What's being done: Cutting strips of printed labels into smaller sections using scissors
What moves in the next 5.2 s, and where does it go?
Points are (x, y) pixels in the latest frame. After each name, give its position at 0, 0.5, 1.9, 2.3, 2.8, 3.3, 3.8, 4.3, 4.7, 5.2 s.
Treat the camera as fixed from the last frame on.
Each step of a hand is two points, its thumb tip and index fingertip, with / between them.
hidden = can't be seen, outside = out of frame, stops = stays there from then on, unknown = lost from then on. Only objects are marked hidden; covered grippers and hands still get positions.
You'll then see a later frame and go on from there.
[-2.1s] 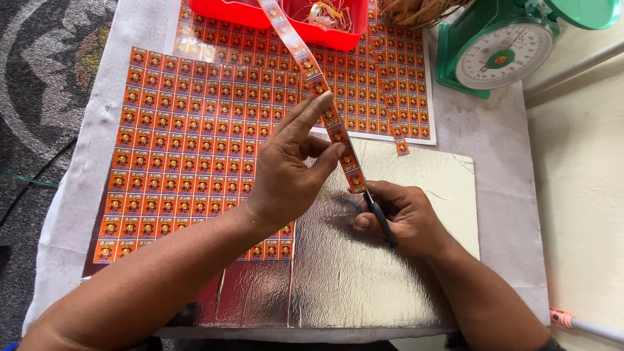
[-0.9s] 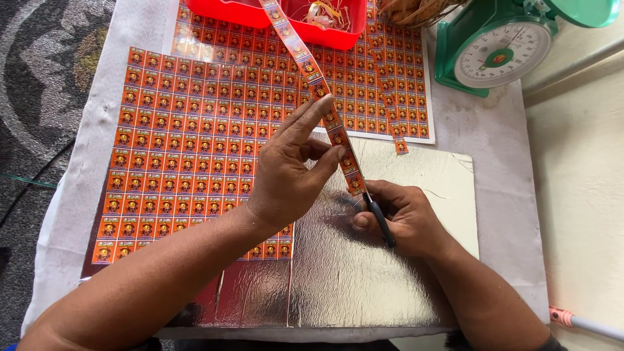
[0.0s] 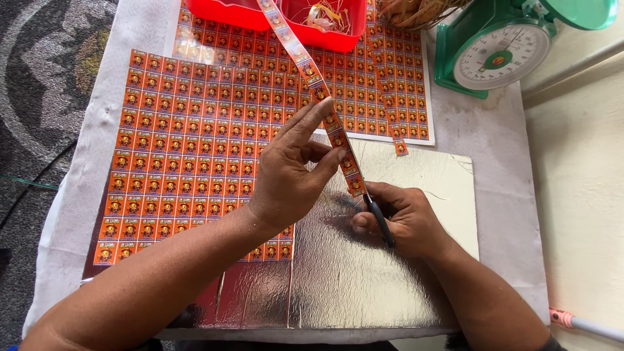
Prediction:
long strip of orange labels: (319, 91) (317, 92) (323, 99) (323, 99) (322, 98) (322, 99) (319, 111) (329, 121) stops
left hand: (341, 155)/(331, 102) (336, 144)/(324, 98) (341, 157)/(333, 106) (341, 157)/(334, 106) (340, 157)/(332, 105) (341, 157)/(331, 104) (332, 142)/(319, 91) (340, 154)/(327, 99) stops

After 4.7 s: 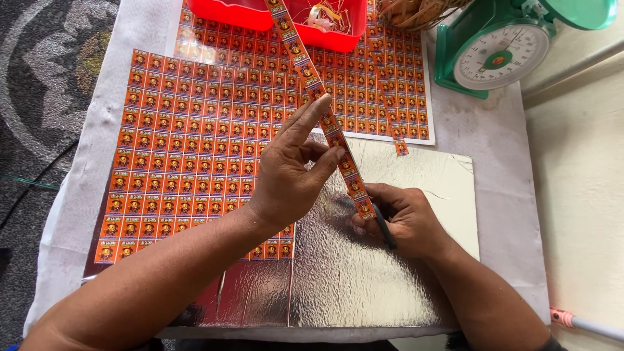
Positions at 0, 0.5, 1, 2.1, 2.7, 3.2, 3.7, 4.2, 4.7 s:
long strip of orange labels: (329, 120) (328, 120) (328, 120) (333, 134) (335, 138) (336, 137) (336, 137) (340, 145) (342, 148)
right hand: (355, 216)/(348, 193) (354, 217)/(347, 193) (355, 216)/(345, 194) (349, 227)/(343, 193) stops

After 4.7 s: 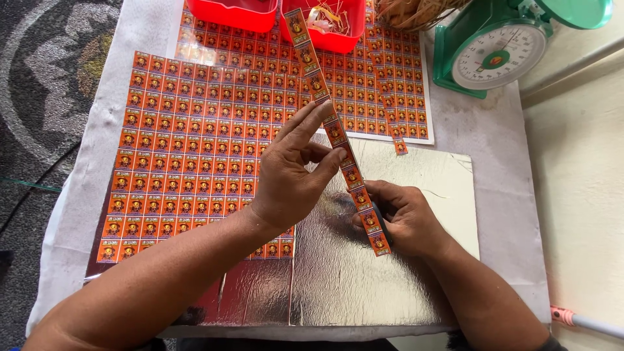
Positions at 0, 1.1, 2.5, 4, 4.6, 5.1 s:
long strip of orange labels: (341, 146) (342, 148) (346, 158) (346, 157) (348, 166) (352, 176)
left hand: (340, 156)/(329, 106) (341, 157)/(330, 108) (345, 161)/(330, 105) (344, 162)/(328, 107) (334, 143)/(320, 97) (339, 155)/(327, 108)

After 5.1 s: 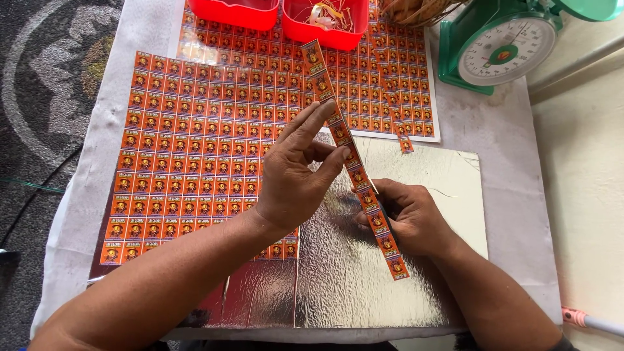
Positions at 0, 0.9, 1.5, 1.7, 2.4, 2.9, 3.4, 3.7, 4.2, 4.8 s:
long strip of orange labels: (357, 175) (357, 174) (356, 173) (357, 174) (362, 188) (365, 192) (366, 194) stops
left hand: (343, 154)/(331, 107) (343, 153)/(332, 107) (344, 153)/(329, 106) (343, 153)/(332, 106) (342, 148)/(328, 101) (343, 152)/(329, 105) (343, 152)/(329, 106) (343, 151)/(329, 105) (343, 152)/(329, 105) (334, 132)/(322, 92)

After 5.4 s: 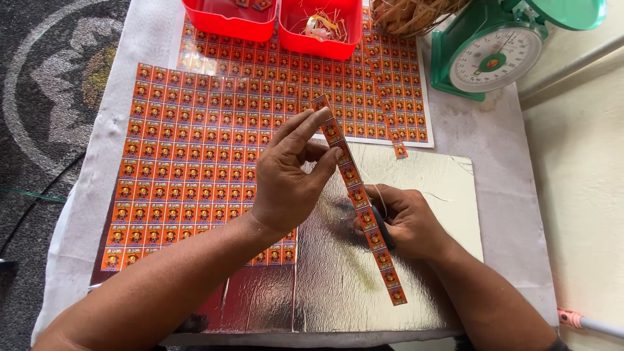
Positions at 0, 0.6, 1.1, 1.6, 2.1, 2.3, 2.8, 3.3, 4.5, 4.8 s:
left hand: (338, 152)/(326, 111) (337, 152)/(326, 111) (337, 152)/(325, 111) (343, 159)/(332, 118) (342, 161)/(334, 119) (343, 160)/(334, 117) (342, 162)/(332, 120) (347, 169)/(338, 126) (350, 167)/(341, 129) (336, 152)/(328, 119)

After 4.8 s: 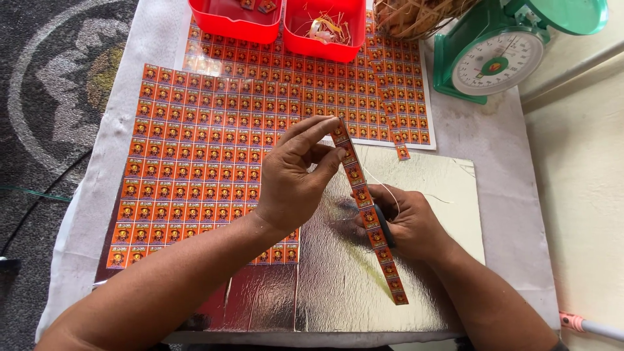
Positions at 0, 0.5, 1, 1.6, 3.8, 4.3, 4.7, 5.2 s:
black-handled scissors: (376, 207) (378, 207) (377, 206) (377, 206) (373, 187) stops
long strip of orange labels: (371, 221) (373, 224) (372, 222) (372, 222) (300, 212) stops
thin white paper trimming: (386, 188) (386, 188) (386, 188) (386, 188) (409, 188) (409, 192) (406, 188) (399, 188)
right hand: (355, 220)/(351, 194) (359, 221)/(355, 195) (357, 225)/(355, 198) (358, 220)/(354, 194) (371, 209)/(374, 184) stops

